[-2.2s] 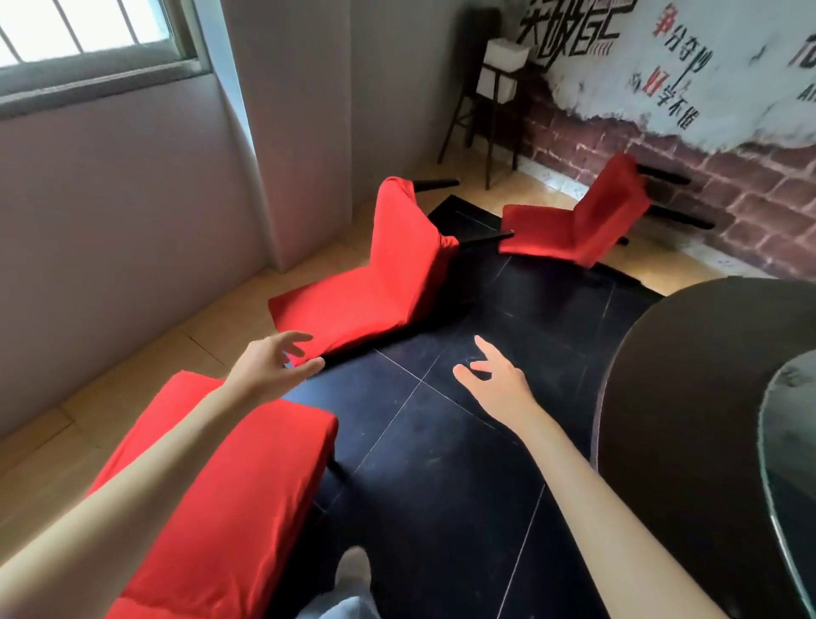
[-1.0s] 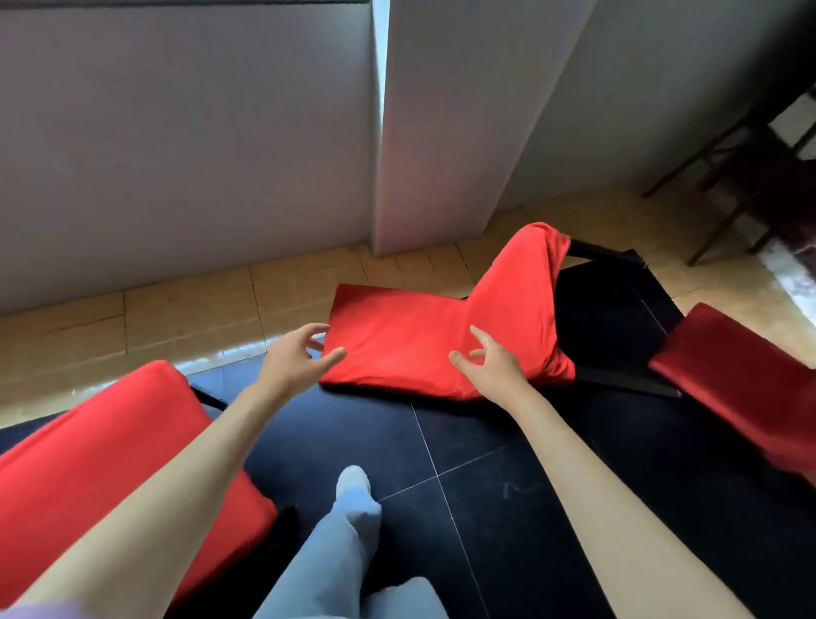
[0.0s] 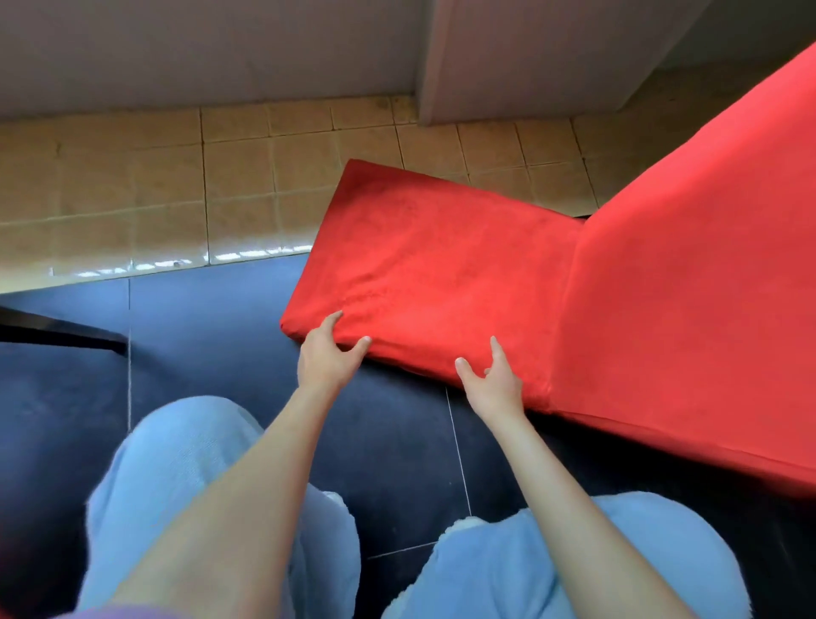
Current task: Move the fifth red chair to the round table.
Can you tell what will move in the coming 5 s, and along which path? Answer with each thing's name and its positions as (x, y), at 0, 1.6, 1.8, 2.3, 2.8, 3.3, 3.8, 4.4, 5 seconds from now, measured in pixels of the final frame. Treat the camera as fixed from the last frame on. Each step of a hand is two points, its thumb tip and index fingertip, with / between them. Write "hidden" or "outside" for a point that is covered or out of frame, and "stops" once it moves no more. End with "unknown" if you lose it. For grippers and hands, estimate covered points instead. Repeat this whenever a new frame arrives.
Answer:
red fabric-covered chair: (567, 306) (555, 313) (554, 315) (555, 315) (568, 320) (607, 341) (596, 407) (597, 416) (606, 336)
left hand: (368, 337)/(339, 312) (371, 322)/(307, 331) (373, 322)/(308, 330) (372, 323)/(308, 329) (379, 340)/(306, 352) (397, 390)/(309, 423) (332, 469)/(217, 524) (307, 483)/(164, 544) (321, 374)/(168, 416)
right hand: (458, 358)/(493, 338) (473, 346)/(528, 389) (471, 347)/(529, 388) (471, 349)/(529, 384) (485, 365)/(552, 397) (530, 398)/(622, 419) (504, 475)/(609, 496) (487, 486)/(606, 491) (483, 373)/(604, 367)

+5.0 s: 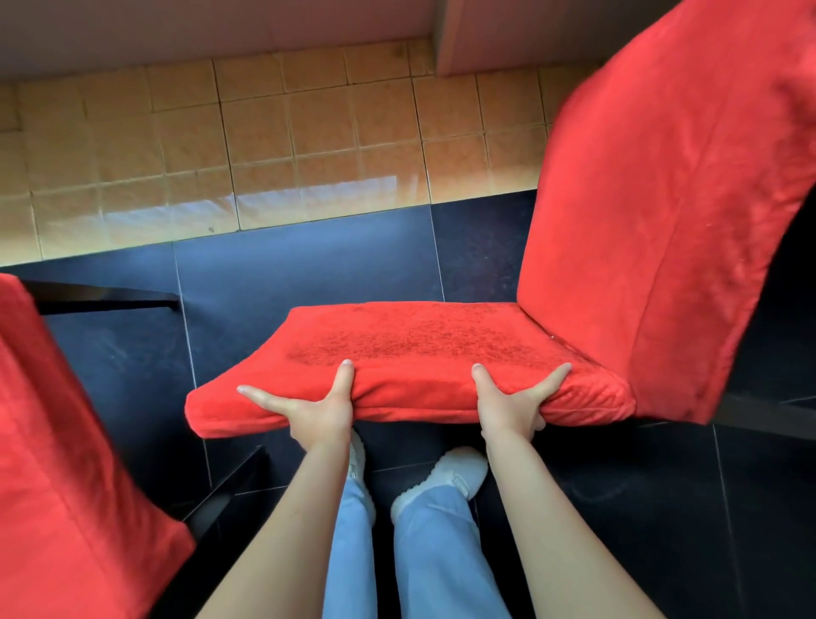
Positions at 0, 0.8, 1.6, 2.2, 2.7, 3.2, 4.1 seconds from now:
red fabric-covered chair: (574, 338) (568, 281) (574, 287) (536, 285) (503, 289) (499, 289) (504, 310)
left hand: (348, 361)/(241, 391) (343, 303)/(241, 330) (341, 299)/(239, 328) (272, 345)/(234, 311) (274, 383)/(269, 315) (266, 393)/(272, 321) (257, 391)/(252, 345)
right hand: (473, 362)/(569, 361) (475, 302)/(565, 302) (474, 294)/(565, 300) (373, 329)/(416, 260) (345, 369)/(359, 300) (349, 372)/(366, 311) (357, 373)/(380, 317)

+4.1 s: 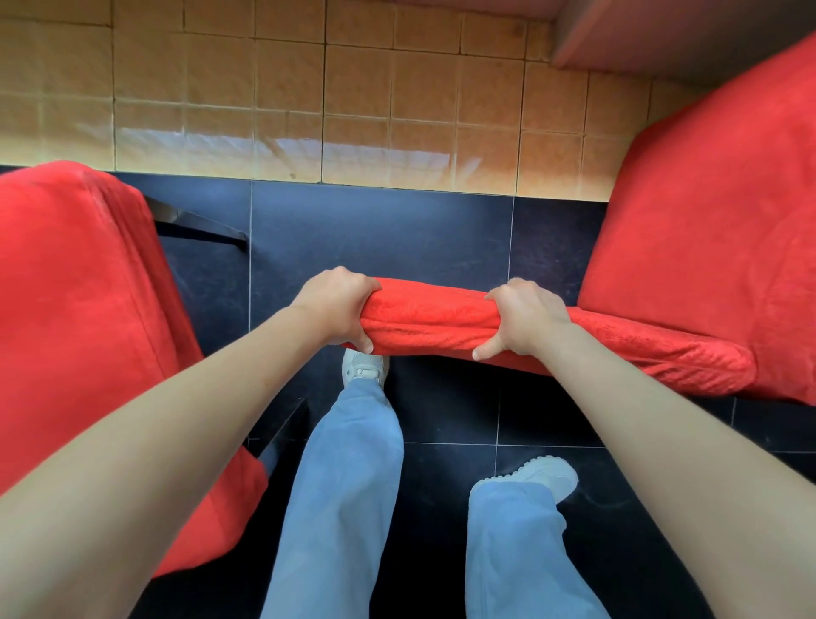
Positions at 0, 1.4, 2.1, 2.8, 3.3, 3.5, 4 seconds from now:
red fabric-covered chair: (644, 325) outside hidden hidden hidden hidden hidden
left hand: (372, 353)/(367, 306) (585, 165)/(571, 9) unknown
right hand: (467, 355)/(489, 304) (688, 263)/(690, 189) outside outside unknown

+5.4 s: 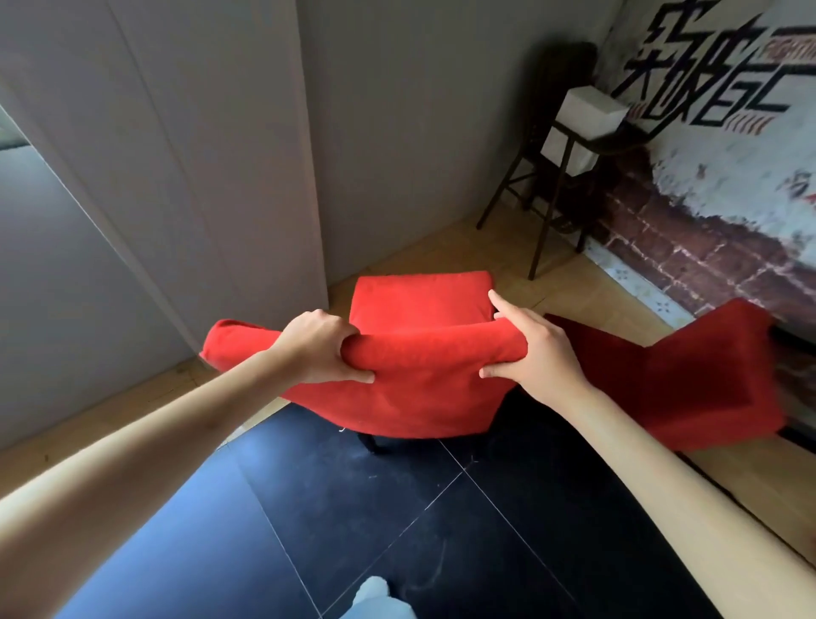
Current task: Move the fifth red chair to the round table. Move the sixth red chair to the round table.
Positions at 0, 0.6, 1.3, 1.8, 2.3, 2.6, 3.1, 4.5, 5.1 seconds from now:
red fabric-covered chair: (414, 357) (421, 384) (364, 403) (305, 434) (358, 394) (358, 394) (358, 394) (358, 394) hidden
left hand: (374, 376)/(348, 347) (386, 402)/(370, 362) (322, 411)/(319, 361) (245, 426)/(259, 370) (402, 439)/(426, 367) (558, 442)/(570, 372) (645, 410)/(638, 363) (625, 361)/(607, 342) (566, 398)/(548, 382)
right hand: (476, 375)/(488, 289) (481, 450)/(501, 375) (432, 453)/(474, 390) (351, 481)/(413, 424) (514, 491)/(585, 455) (681, 519)/(752, 494) (753, 491)/(793, 479) (670, 385)/(682, 382) (607, 409)/(629, 414)

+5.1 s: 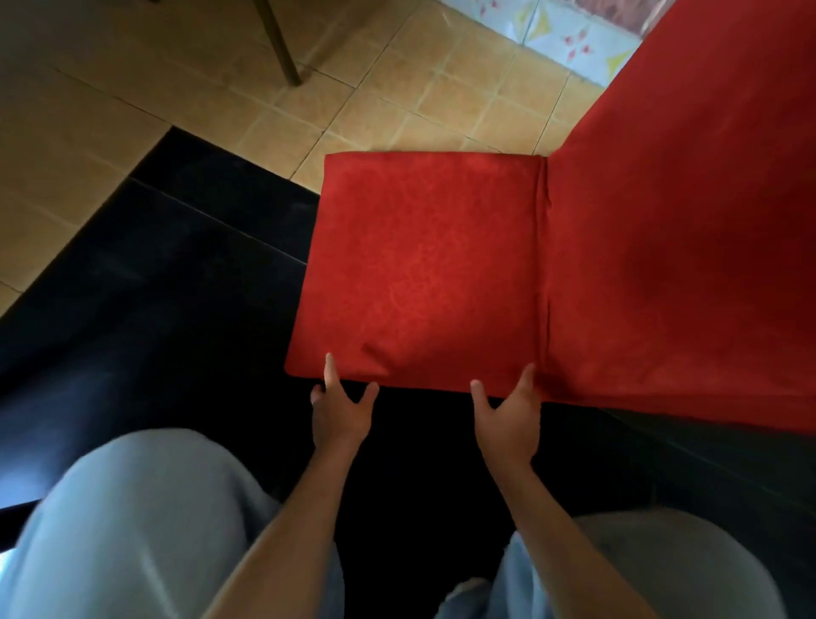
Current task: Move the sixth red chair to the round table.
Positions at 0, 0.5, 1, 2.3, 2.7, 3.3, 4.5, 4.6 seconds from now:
red fabric-covered chair: (546, 268) (546, 268) (542, 285) (542, 280) (543, 281) (545, 294) (503, 381) (502, 361)
left hand: (374, 380)/(327, 351) (375, 369)/(328, 359) (378, 352)/(316, 365) (385, 332)/(329, 377) (378, 331)/(327, 377) (373, 344)/(314, 404) (230, 507)/outside (223, 492)/outside
right hand: (475, 378)/(533, 362) (475, 380)/(539, 387) (471, 364)/(535, 394) (466, 342)/(537, 400) (467, 343)/(538, 401) (473, 349)/(556, 411) (416, 459)/(616, 553) (409, 444)/(609, 523)

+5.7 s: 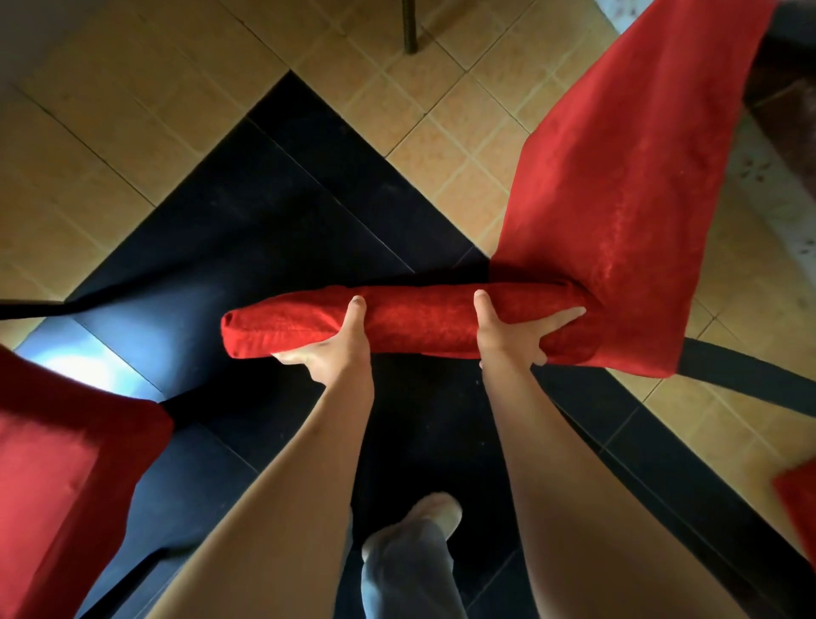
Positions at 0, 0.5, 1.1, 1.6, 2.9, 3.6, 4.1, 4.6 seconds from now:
red fabric-covered chair: (561, 287) (560, 282) (547, 274) (509, 277) (506, 287) (520, 297) (547, 275) (755, 263)
left hand: (358, 298)/(283, 357) (360, 293)/(289, 353) (359, 294)/(286, 360) (312, 337)/(233, 297) (289, 367)/(273, 299) (290, 362)/(276, 298) (280, 323)/(267, 263) (375, 289)/(378, 145)
right hand: (472, 288)/(582, 310) (476, 288)/(584, 312) (478, 289)/(584, 310) (433, 301)/(500, 254) (384, 358)/(396, 269) (390, 350)/(404, 274) (399, 320)/(427, 240) (530, 314)/(569, 187)

